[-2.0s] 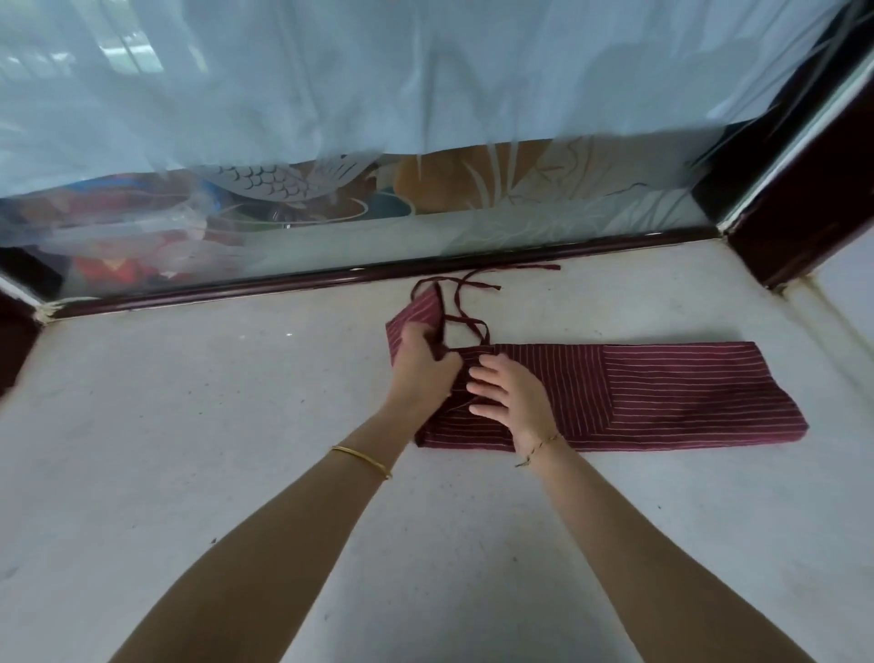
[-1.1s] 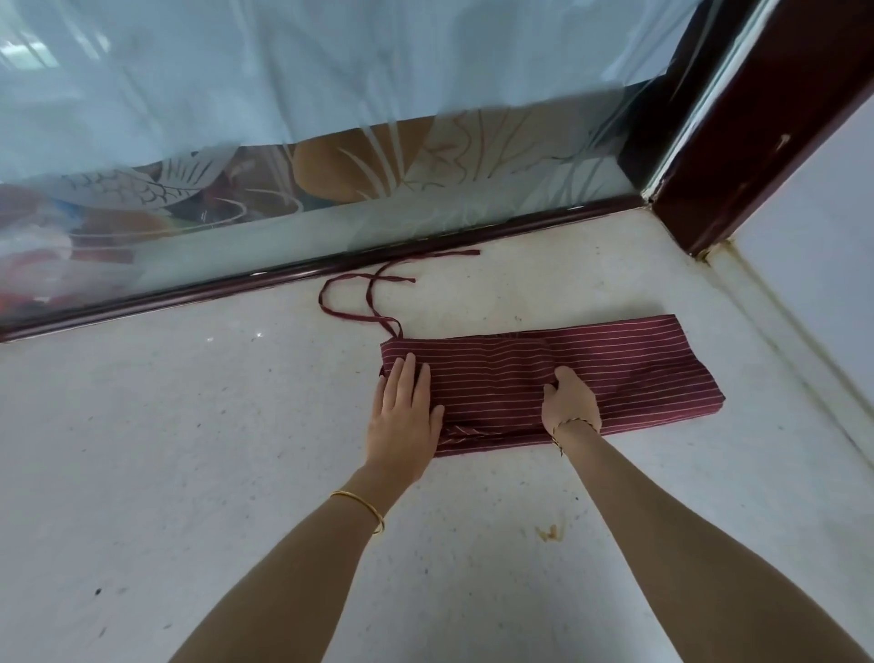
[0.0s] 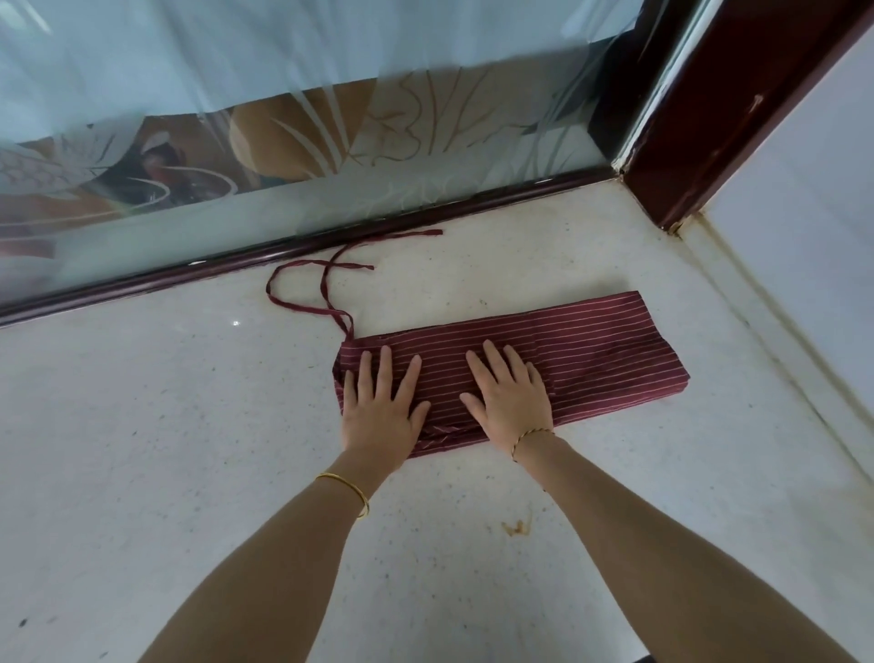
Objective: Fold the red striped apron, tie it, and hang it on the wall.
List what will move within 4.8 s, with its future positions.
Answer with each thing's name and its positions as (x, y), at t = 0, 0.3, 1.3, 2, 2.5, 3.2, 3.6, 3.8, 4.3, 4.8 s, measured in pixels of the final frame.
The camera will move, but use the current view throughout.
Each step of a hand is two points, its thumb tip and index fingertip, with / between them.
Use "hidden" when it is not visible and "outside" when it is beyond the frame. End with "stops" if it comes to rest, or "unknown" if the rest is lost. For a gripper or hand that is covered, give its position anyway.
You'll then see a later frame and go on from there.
red striped apron: (512, 369) (487, 395) (475, 382) (459, 382) (457, 389) (449, 384) (440, 387) (440, 393) (436, 393) (458, 405)
left hand: (426, 402)/(409, 354) (435, 400)/(418, 366) (614, 343)/(625, 339) (571, 336)/(568, 307) (578, 359)/(575, 335) (561, 344)/(546, 320) (520, 340)/(507, 325) (524, 360)/(513, 332) (537, 346)/(524, 349) (541, 376)/(526, 359)
right hand: (463, 390)/(472, 347) (535, 379)/(535, 350) (642, 398)/(632, 390) (588, 430)/(586, 416) (583, 408)/(621, 408) (568, 451)/(571, 423) (541, 447)/(539, 434) (557, 416)/(564, 405) (542, 427)/(565, 426) (575, 455)/(574, 439)

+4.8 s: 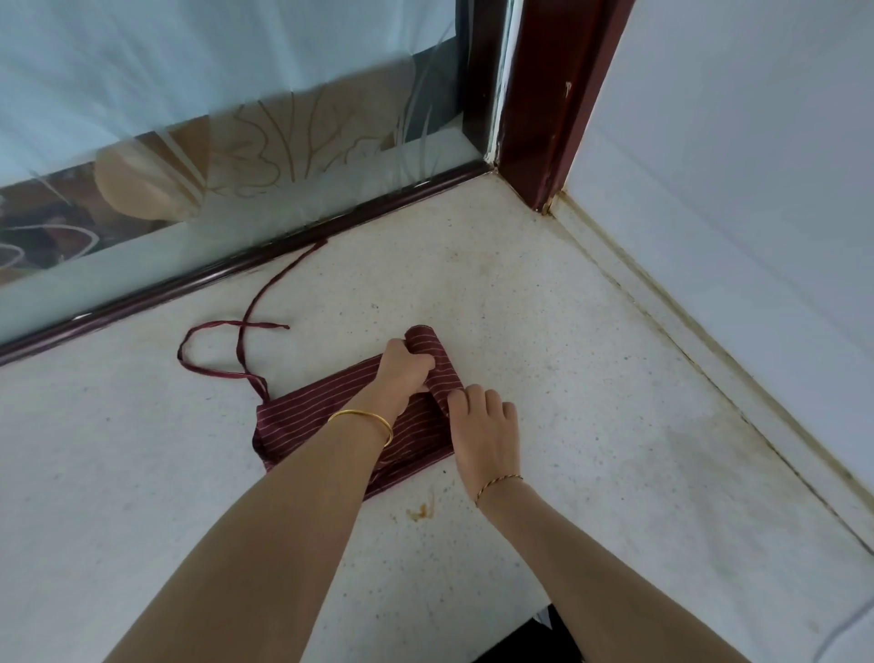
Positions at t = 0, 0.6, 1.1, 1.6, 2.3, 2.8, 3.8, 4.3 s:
red striped apron: (352, 407) (348, 411) (350, 437) (348, 436) (346, 439) (339, 448) (352, 458) (342, 474)
left hand: (430, 365)/(419, 353) (406, 377)/(402, 351) (396, 375)/(376, 367) (365, 397)/(337, 379) (360, 375)/(347, 390) (341, 408)/(327, 401) (323, 458)/(333, 442) (322, 496)/(335, 453)
right hand: (467, 433)/(461, 418) (435, 419)/(463, 405) (414, 451)/(409, 430) (386, 437)/(420, 430) (387, 475)/(387, 448) (356, 444)/(373, 437) (378, 480)/(373, 448) (353, 467)/(364, 451)

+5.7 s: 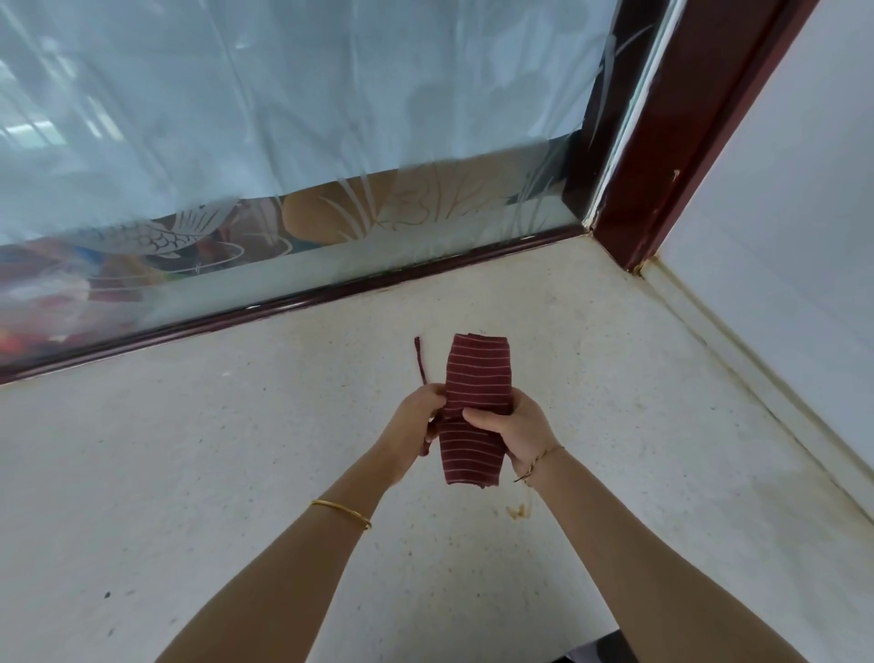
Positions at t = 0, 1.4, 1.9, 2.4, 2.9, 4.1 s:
red striped apron: (475, 407) (434, 395) (456, 435) (476, 422) (457, 393) (446, 485)
left hand: (449, 398)/(464, 400) (434, 367)/(433, 381) (458, 417)/(460, 417) (456, 425)/(477, 387) (457, 373)/(456, 367) (437, 466)/(472, 451)
right hand: (458, 415)/(467, 392) (433, 402)/(440, 400) (455, 399)/(477, 394) (480, 392)/(499, 396) (490, 384)/(495, 403) (454, 466)/(453, 472)

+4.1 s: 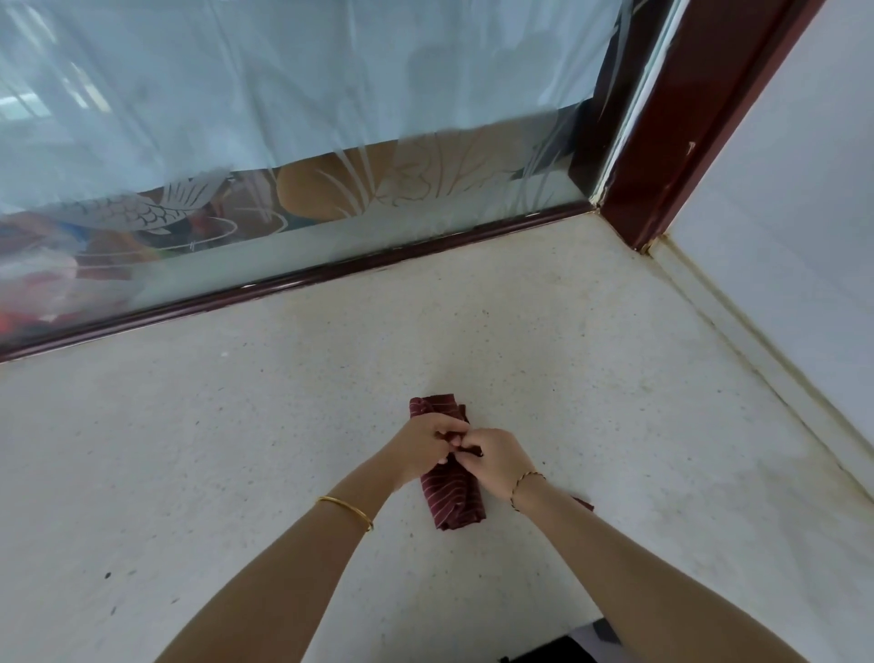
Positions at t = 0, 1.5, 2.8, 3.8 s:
left hand: (439, 449)/(474, 434) (448, 452)/(470, 441) (454, 431)/(462, 429) (457, 405)/(456, 426)
right hand: (456, 449)/(455, 454) (467, 452)/(467, 457) (470, 425)/(475, 426) (492, 430)/(507, 447)

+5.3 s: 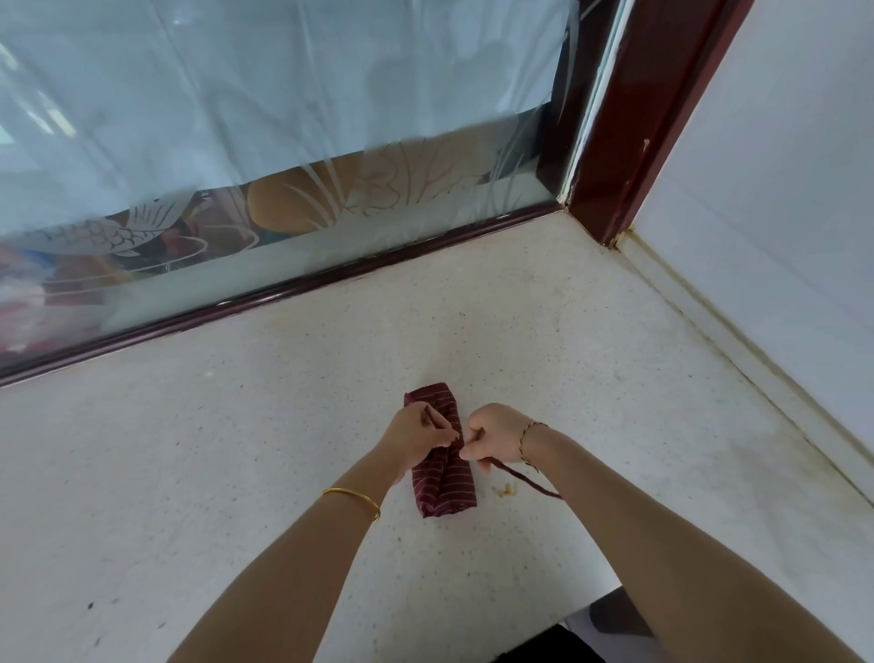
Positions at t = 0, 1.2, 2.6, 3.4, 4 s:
red striped apron: (441, 454) (438, 464) (450, 455) (502, 418) outside
left hand: (450, 439)/(447, 431) (441, 432)/(446, 428) (424, 442)/(427, 440) (472, 409)/(467, 414) outside
right hand: (462, 450)/(473, 457) (456, 440)/(441, 433) (482, 443)/(486, 451) (532, 381)/(542, 383) outside

